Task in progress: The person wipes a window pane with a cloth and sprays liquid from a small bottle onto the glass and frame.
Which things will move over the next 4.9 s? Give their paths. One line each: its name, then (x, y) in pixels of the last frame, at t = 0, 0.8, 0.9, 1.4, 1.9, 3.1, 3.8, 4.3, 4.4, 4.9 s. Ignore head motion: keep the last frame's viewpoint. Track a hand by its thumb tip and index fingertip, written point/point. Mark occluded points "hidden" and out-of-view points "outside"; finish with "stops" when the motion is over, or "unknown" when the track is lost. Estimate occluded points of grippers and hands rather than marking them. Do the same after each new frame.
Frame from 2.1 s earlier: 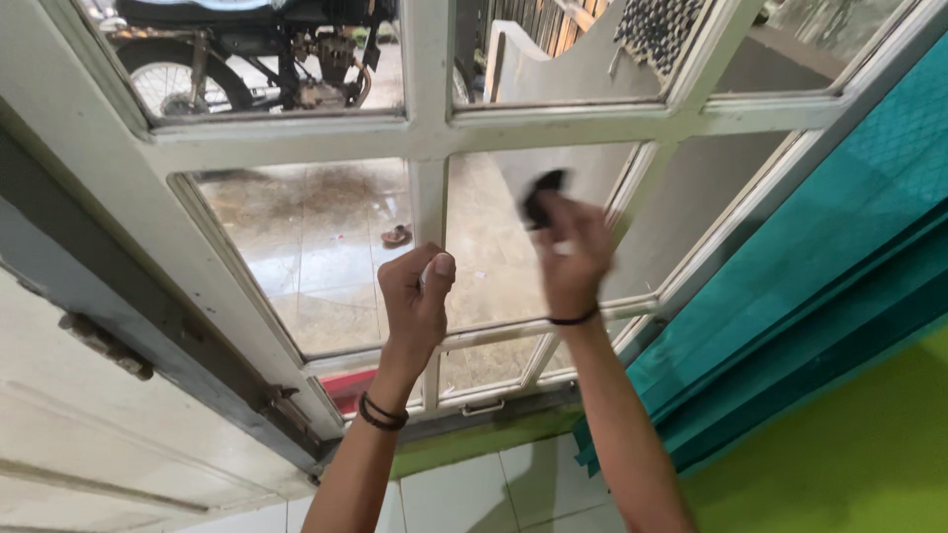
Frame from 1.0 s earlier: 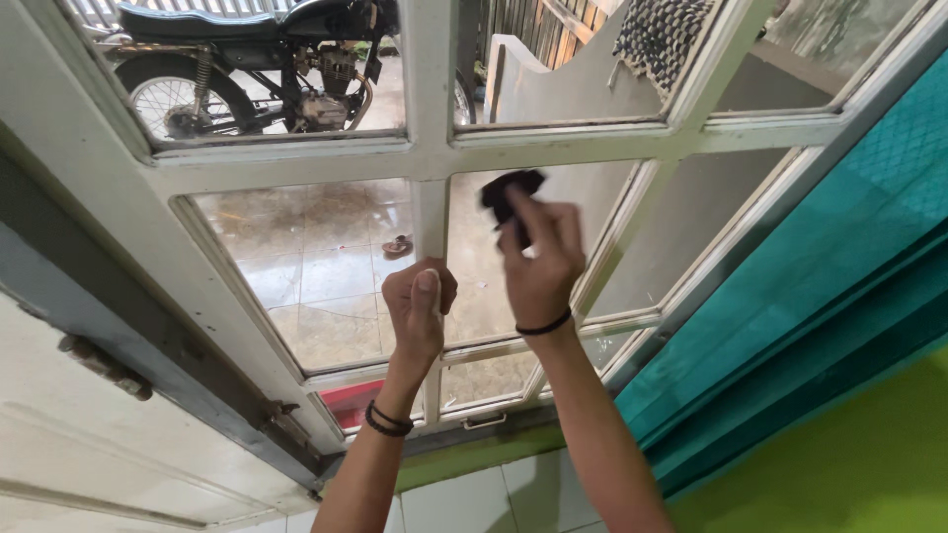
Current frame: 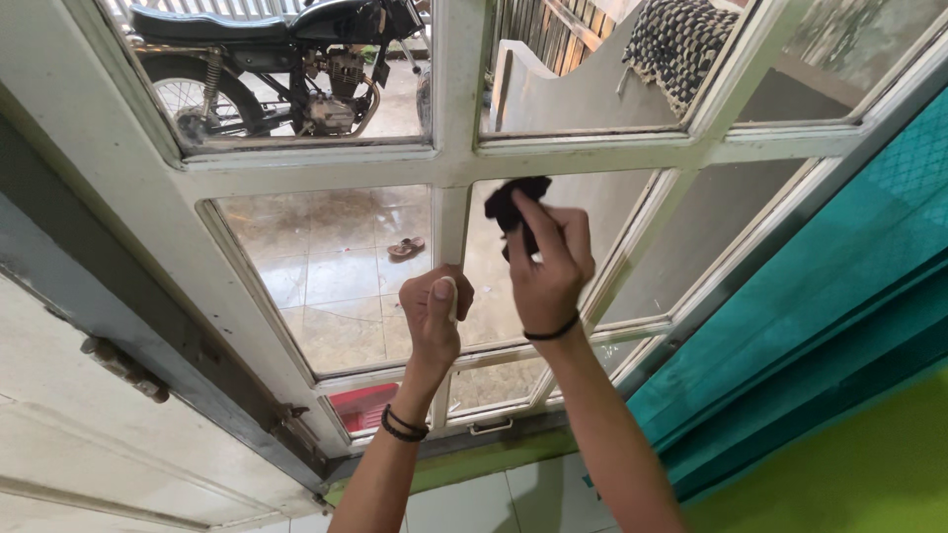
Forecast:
black cloth: (514, 204) (530, 202) (506, 208) (485, 236) (485, 263) (550, 208) (598, 244) (635, 209) (592, 210) (587, 224)
right hand: (510, 227)/(511, 197) (535, 226)/(527, 197) (521, 227)/(510, 204) (509, 251)/(481, 228) (500, 275)/(476, 258) (560, 227)/(546, 212) (609, 261)/(603, 238) (625, 210)/(641, 191) (591, 235)/(601, 207) (587, 238)/(592, 211)

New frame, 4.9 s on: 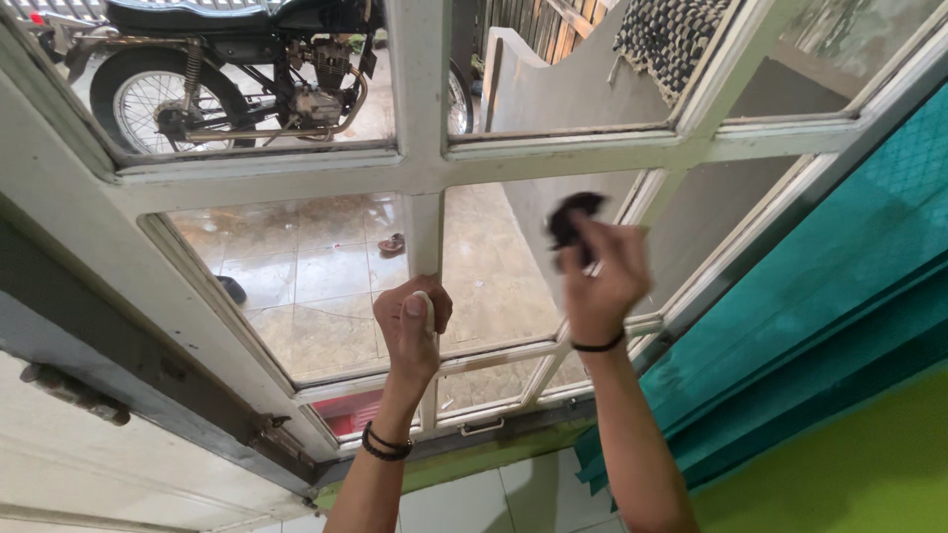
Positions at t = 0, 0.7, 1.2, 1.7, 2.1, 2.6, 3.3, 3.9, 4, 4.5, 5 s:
black cloth: (573, 224) (529, 230) (521, 264) (571, 279) (574, 283) (557, 261) (509, 280) (466, 277) (467, 299) (501, 289) (574, 271)
small spray bottle with white top: (424, 311) (426, 307) (424, 308) (423, 312) (424, 312) (422, 312) (413, 308) (410, 305) (410, 306) (406, 304) (413, 311)
left hand: (409, 297)/(444, 315) (411, 293)/(444, 316) (410, 294)/(443, 317) (409, 297)/(443, 316) (408, 298)/(444, 316) (407, 299)/(443, 320) (396, 299)/(440, 317) (388, 299)/(436, 315) (386, 295)/(431, 315) (378, 292)/(425, 314) (393, 300)/(435, 320)
right hand: (574, 237)/(578, 210) (543, 259)/(536, 233) (535, 282)/(522, 263) (581, 286)/(575, 271) (588, 295)/(580, 274) (557, 280)/(561, 260) (514, 292)/(514, 273) (483, 297)/(469, 279) (481, 310)/(463, 296) (511, 293)/(501, 281) (572, 289)/(570, 269)

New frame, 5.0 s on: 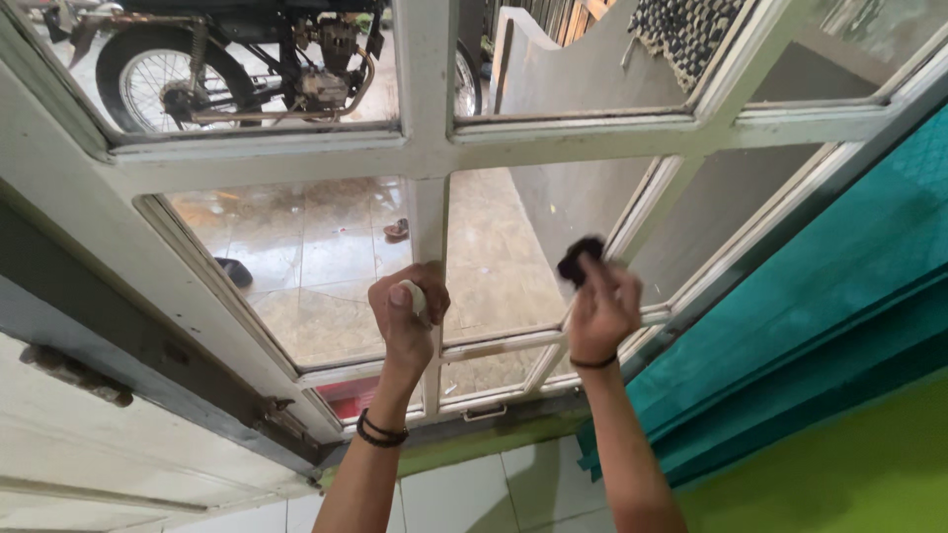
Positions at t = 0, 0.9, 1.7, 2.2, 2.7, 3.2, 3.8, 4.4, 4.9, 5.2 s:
black cloth: (579, 261) (569, 279) (568, 282) (522, 313) (543, 319) (561, 313) (509, 331) (521, 322) (496, 327) (483, 331)
small spray bottle with white top: (415, 299) (417, 301) (416, 297) (420, 297) (419, 298) (422, 300) (420, 294) (393, 391) (401, 399) (404, 399)
left hand: (394, 288)/(437, 308) (398, 290)/(438, 307) (400, 287)/(438, 306) (401, 288)/(439, 306) (403, 288)/(442, 304) (404, 288)/(445, 304) (402, 283)/(440, 306) (378, 378)/(409, 397) (384, 384)/(410, 409) (385, 388)/(413, 408)
right hand: (577, 279)/(575, 258) (580, 292)/(575, 279) (578, 300)/(576, 282) (542, 321)/(535, 309) (544, 330)/(534, 319) (567, 330)/(558, 315) (526, 341)/(518, 330) (521, 332)/(521, 322) (505, 344)/(502, 329) (488, 345)/(481, 334)

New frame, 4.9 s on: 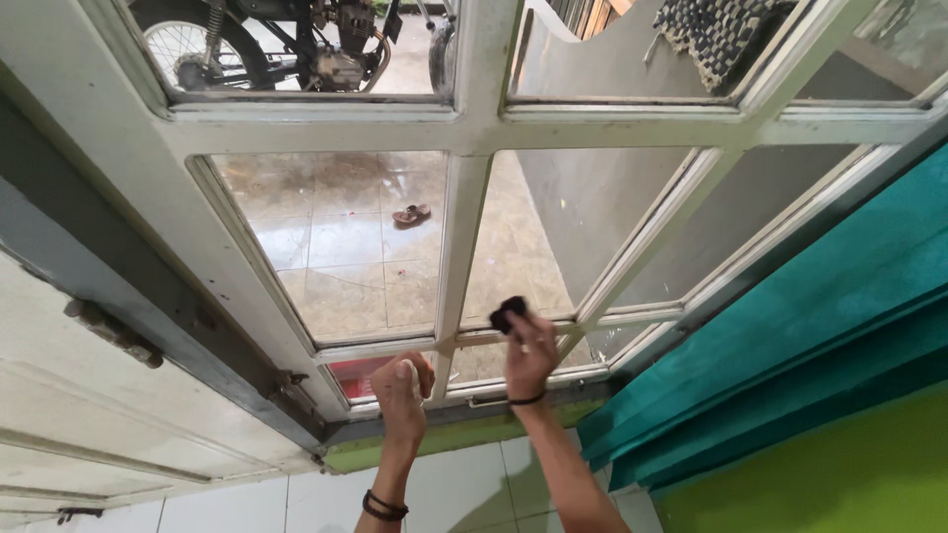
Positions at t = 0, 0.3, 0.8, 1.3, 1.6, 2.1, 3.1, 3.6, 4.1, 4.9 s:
black cloth: (508, 314) (496, 316) (515, 295) (494, 291) (514, 279) (499, 264) (472, 319) (530, 242) (473, 328) (501, 301)
right hand: (516, 331)/(515, 315) (499, 331)/(494, 320) (519, 318)/(519, 298) (511, 307)/(510, 285) (519, 300)/(516, 277) (513, 282)/(508, 263) (489, 325)/(473, 311) (548, 260)/(547, 246) (489, 337)/(473, 328) (517, 308)/(522, 300)

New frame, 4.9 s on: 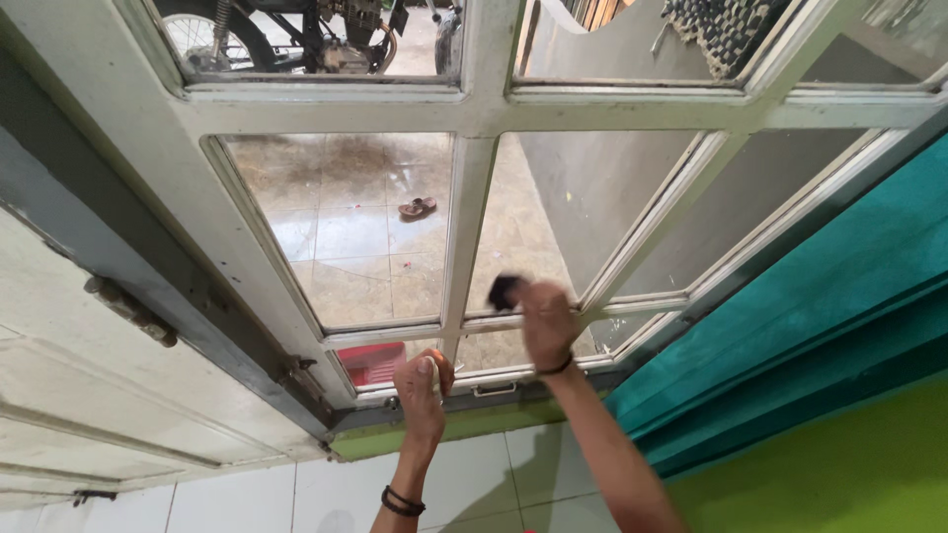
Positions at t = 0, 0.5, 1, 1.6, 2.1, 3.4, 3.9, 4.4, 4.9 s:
black cloth: (505, 292) (489, 259) (542, 173) (477, 314) (535, 177) (494, 197) (474, 319) (598, 191) (502, 299)
small spray bottle with white top: (436, 372) (435, 371) (437, 371) (437, 370) (438, 366) (418, 349) (428, 356) (428, 359) (443, 358)
left hand: (420, 357)/(444, 383) (419, 356)/(443, 380) (422, 358)/(446, 384) (422, 352)/(444, 380) (424, 350)/(448, 377) (401, 333)/(429, 356) (413, 339)/(438, 364) (414, 341)/(439, 365) (429, 338)/(452, 364)
right hand: (521, 299)/(527, 291) (507, 265)/(500, 253) (563, 198)/(564, 177) (491, 326)/(474, 312) (559, 181)/(547, 165) (520, 218)/(504, 190) (488, 331)/(474, 316) (618, 205)/(620, 191) (511, 301)/(507, 295)

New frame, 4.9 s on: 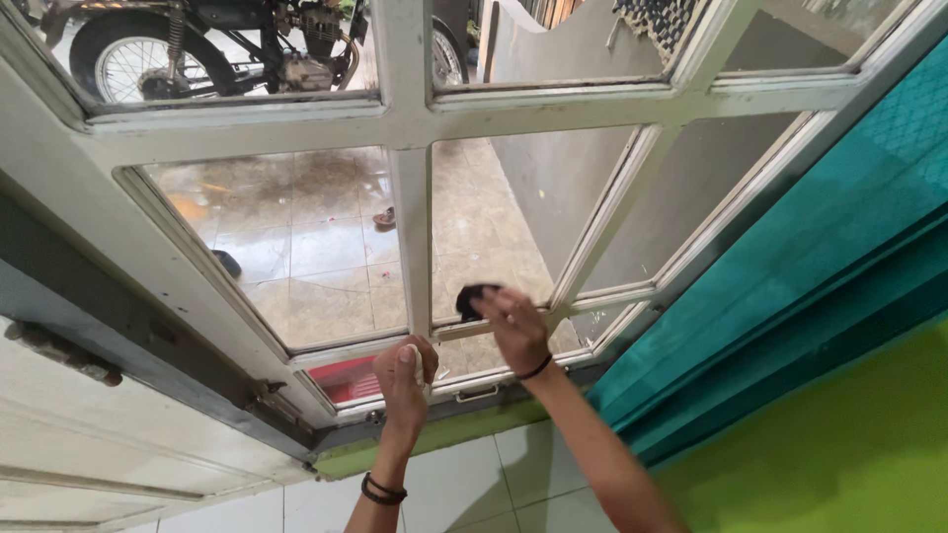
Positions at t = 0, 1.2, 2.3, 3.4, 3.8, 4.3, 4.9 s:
black cloth: (476, 301) (449, 310) (546, 256) (541, 284) (529, 312) (466, 325) (452, 332)
small spray bottle with white top: (418, 363) (408, 363) (418, 361) (419, 359) (421, 366) (407, 376) (402, 378)
left hand: (401, 344)/(428, 369) (390, 346)/(419, 371) (402, 342)/(428, 368) (404, 342)/(428, 368) (409, 349)/(432, 373) (393, 359)/(416, 383) (387, 362)/(413, 385)
right hand: (484, 303)/(480, 296) (466, 314)/(452, 306) (561, 261)/(551, 255) (557, 291)/(548, 285) (540, 323)/(540, 309) (473, 334)/(480, 323) (454, 336)/(463, 325)

